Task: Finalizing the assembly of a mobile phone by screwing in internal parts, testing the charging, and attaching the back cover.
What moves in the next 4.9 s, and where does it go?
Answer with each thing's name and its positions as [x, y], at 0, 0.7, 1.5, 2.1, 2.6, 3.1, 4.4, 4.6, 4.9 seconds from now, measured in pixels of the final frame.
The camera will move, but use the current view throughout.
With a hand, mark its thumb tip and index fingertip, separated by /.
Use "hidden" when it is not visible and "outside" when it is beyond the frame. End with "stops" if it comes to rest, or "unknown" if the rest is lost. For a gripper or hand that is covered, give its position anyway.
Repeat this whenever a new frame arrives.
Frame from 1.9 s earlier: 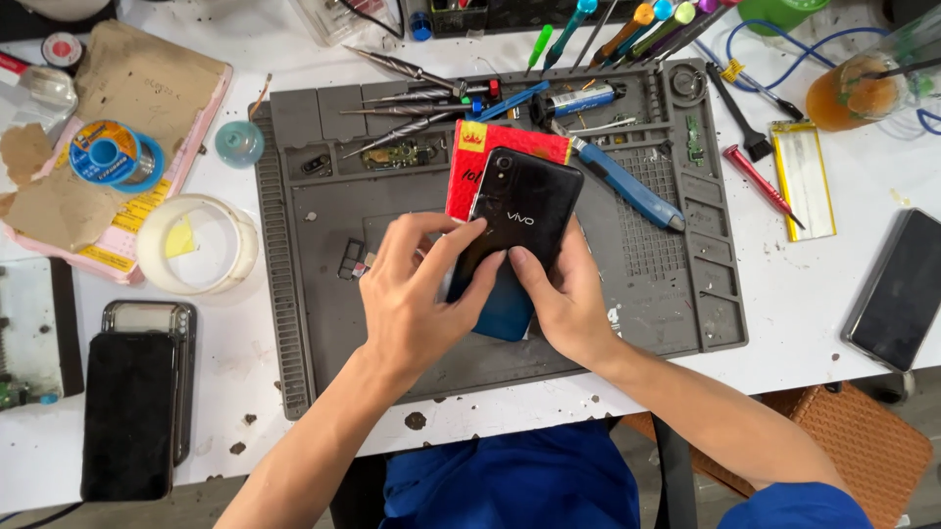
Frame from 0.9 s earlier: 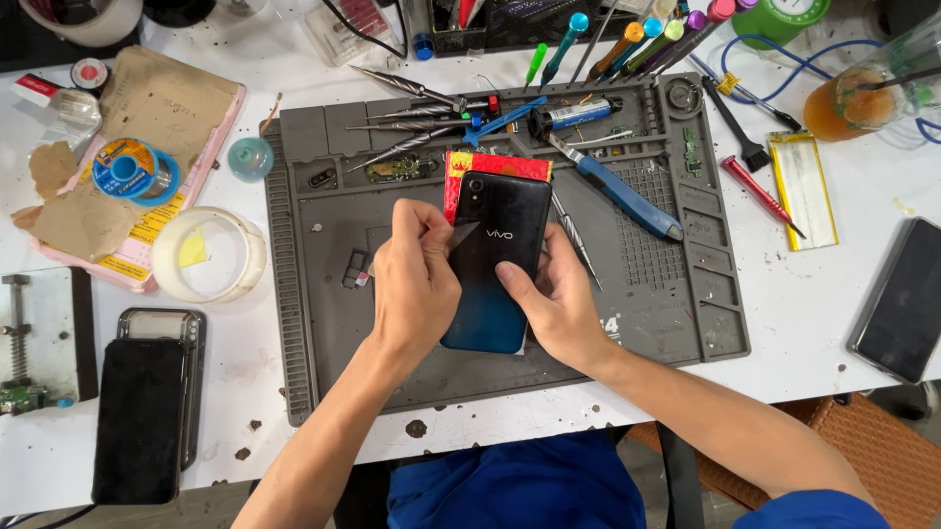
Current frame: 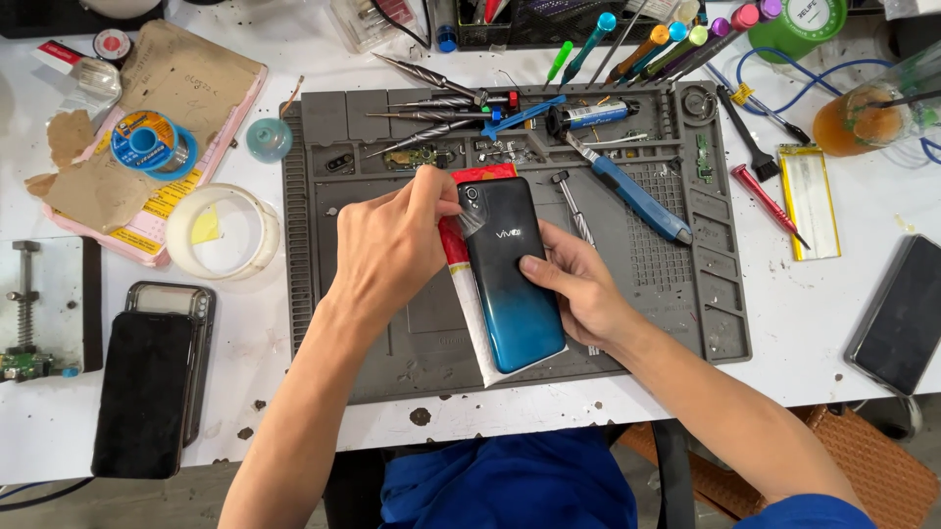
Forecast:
black and blue Vivo phone: [512, 273] [529, 271] [510, 285] [519, 310] [506, 277] [538, 254] [523, 263] [526, 262] [533, 259]
red and white bubble-wrap sleeve: [465, 276] [481, 273] [467, 286] [460, 287] [457, 264] [490, 239] [474, 247] [475, 239] [483, 249]
left hand: [432, 195]/[446, 205] [382, 213]/[374, 216] [205, 217]/[239, 215] [210, 182]/[189, 162] [382, 279]/[350, 201] [506, 245]/[496, 212] [487, 247]/[505, 242] [491, 256]/[497, 267] [523, 249]/[514, 262]
right hand: [521, 260]/[499, 229] [540, 258]/[520, 224] [513, 264]/[505, 240] [533, 294]/[512, 262] [522, 259]/[510, 230] [543, 237]/[546, 196] [524, 256]/[523, 204] [528, 261]/[536, 202] [532, 254]/[546, 196]

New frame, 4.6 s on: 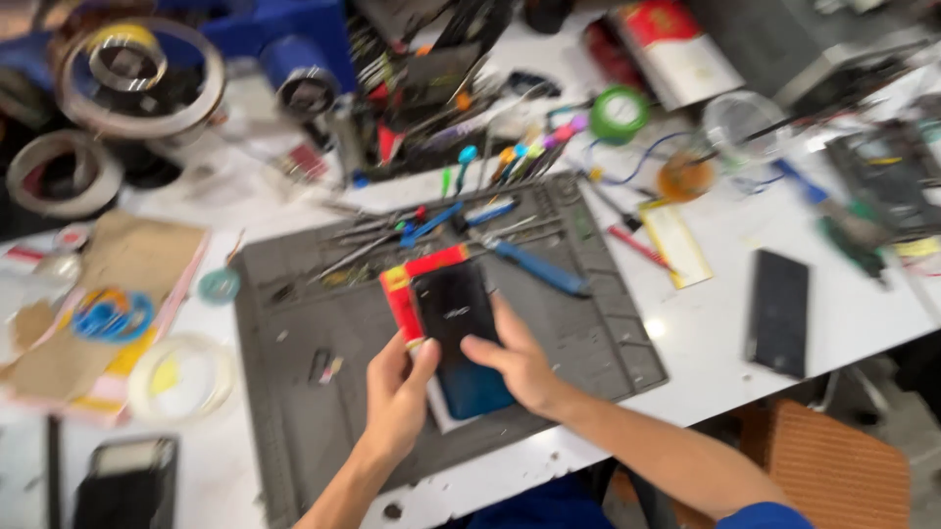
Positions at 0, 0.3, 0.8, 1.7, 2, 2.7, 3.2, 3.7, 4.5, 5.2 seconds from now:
red and white bubble-wrap sleeve: [416, 331] [422, 338] [450, 345] [321, 307] [331, 307] [335, 309] [334, 307] [333, 308] [333, 307] [371, 322]
left hand: [432, 342]/[440, 350] [452, 330]/[450, 342] [460, 356]/[468, 352] [304, 307]/[318, 309] [313, 307]/[326, 309] [322, 309]/[335, 310] [322, 309]/[337, 314] [321, 308]/[335, 318] [324, 306]/[336, 320] [382, 357]/[375, 359]
right hand: [463, 339]/[461, 289] [466, 332]/[470, 281] [482, 341]/[467, 288] [513, 297]/[414, 323] [513, 306]/[424, 321] [515, 322]/[440, 317] [515, 319]/[440, 308] [517, 325]/[435, 318] [505, 315]/[438, 311] [523, 286]/[440, 300]

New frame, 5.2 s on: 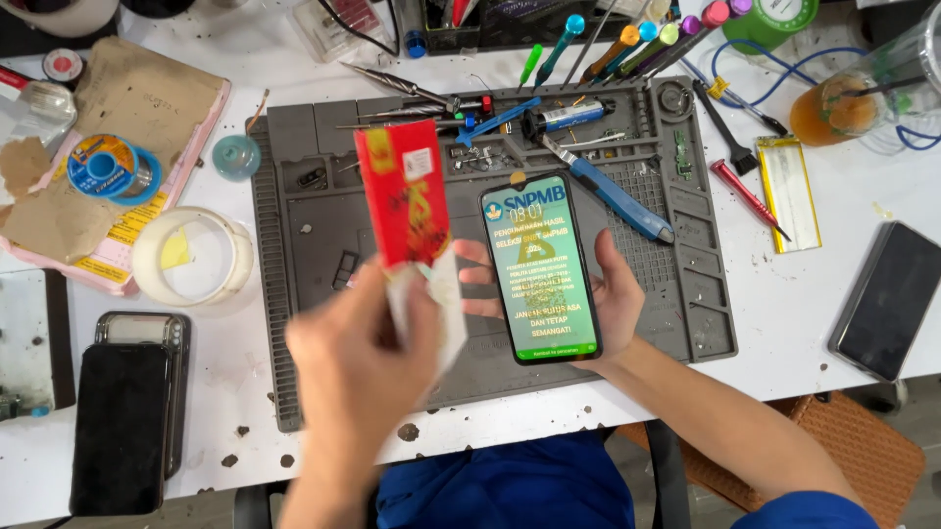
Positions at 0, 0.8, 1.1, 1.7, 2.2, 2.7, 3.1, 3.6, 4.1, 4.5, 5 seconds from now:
black and blue Vivo phone: [540, 269] [562, 277] [563, 276] [543, 282] [505, 301] [508, 310] [501, 312] [491, 313] stops
red and white bubble-wrap sleeve: [415, 242] [527, 251] [519, 256] [503, 279] [445, 303] [449, 296] [446, 320] stops
left hand: [422, 287]/[414, 288] [555, 290]/[539, 260] [545, 291]/[520, 264] [555, 323]/[524, 281] [494, 322]/[436, 280] [498, 328]/[439, 293] [485, 333]/[428, 298] [470, 362]/[429, 372] outside [348, 271]/[332, 257] [356, 253]/[347, 251]
right hand: [605, 227]/[496, 224] [585, 253]/[504, 231] [596, 244]/[502, 230] [537, 281]/[547, 204] [487, 295]/[513, 223] [487, 302]/[530, 238] [498, 295]/[527, 232] [491, 295]/[520, 223] [517, 303]/[513, 228] [480, 259]/[466, 238] [488, 262]/[484, 242]

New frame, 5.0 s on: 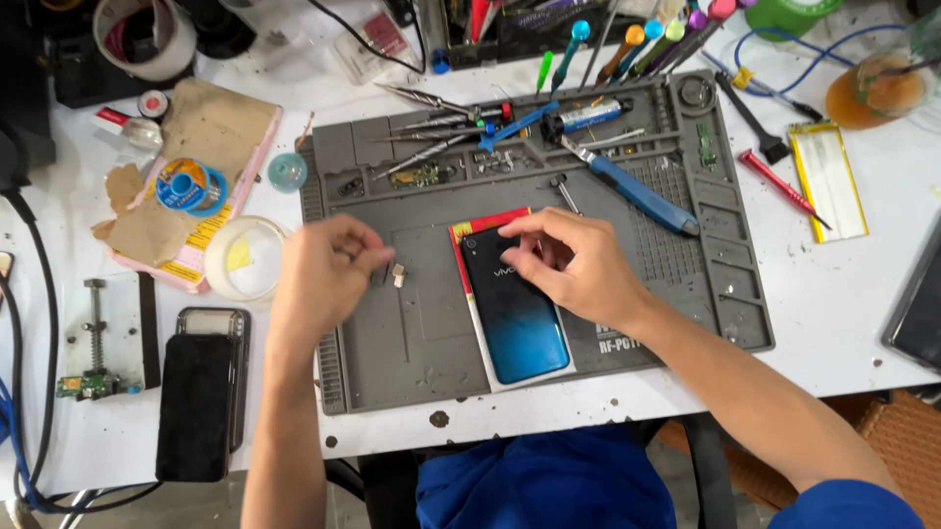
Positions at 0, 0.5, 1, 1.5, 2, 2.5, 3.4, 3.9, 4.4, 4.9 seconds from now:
black SIM tray: [379, 270] [444, 260] [511, 249] [515, 242] [516, 243] [514, 240] [510, 244] [514, 254] [511, 253] [501, 250]
red and white SIM card: [398, 281] [399, 280] [399, 280] [446, 263] [501, 243] [482, 242] [500, 247] [507, 265] [506, 265] [497, 252]
left hand: [390, 250]/[381, 248] [478, 216]/[484, 203] [393, 289]/[400, 271] [407, 273]/[408, 272] [491, 254]/[498, 257] [477, 249]/[477, 253] [483, 241]/[504, 234] [492, 264]/[505, 243] [493, 262]/[506, 246] [484, 247]/[492, 229]
right hand: [506, 252]/[502, 234] [520, 239]/[524, 207] [521, 239]/[524, 231] [531, 234]/[532, 232] [532, 237]/[534, 235] [535, 234]/[537, 233] [525, 242]/[526, 235] [523, 236]/[518, 229] [520, 239]/[519, 229] [515, 250]/[520, 236]

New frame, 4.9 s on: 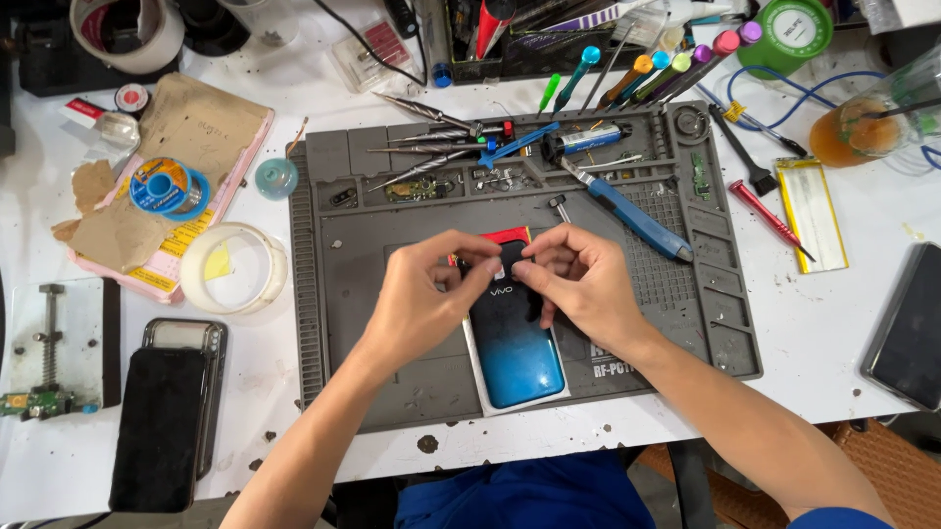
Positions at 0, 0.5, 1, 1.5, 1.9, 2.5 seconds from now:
gold and white SIM card: [389, 292] [389, 291] [432, 298] [483, 305] hidden hidden
left hand: [489, 267]/[497, 249] [377, 300]/[381, 279] [396, 301]/[392, 299] [471, 317]/[485, 305] [470, 302]/[487, 292] [495, 274]/[496, 262]

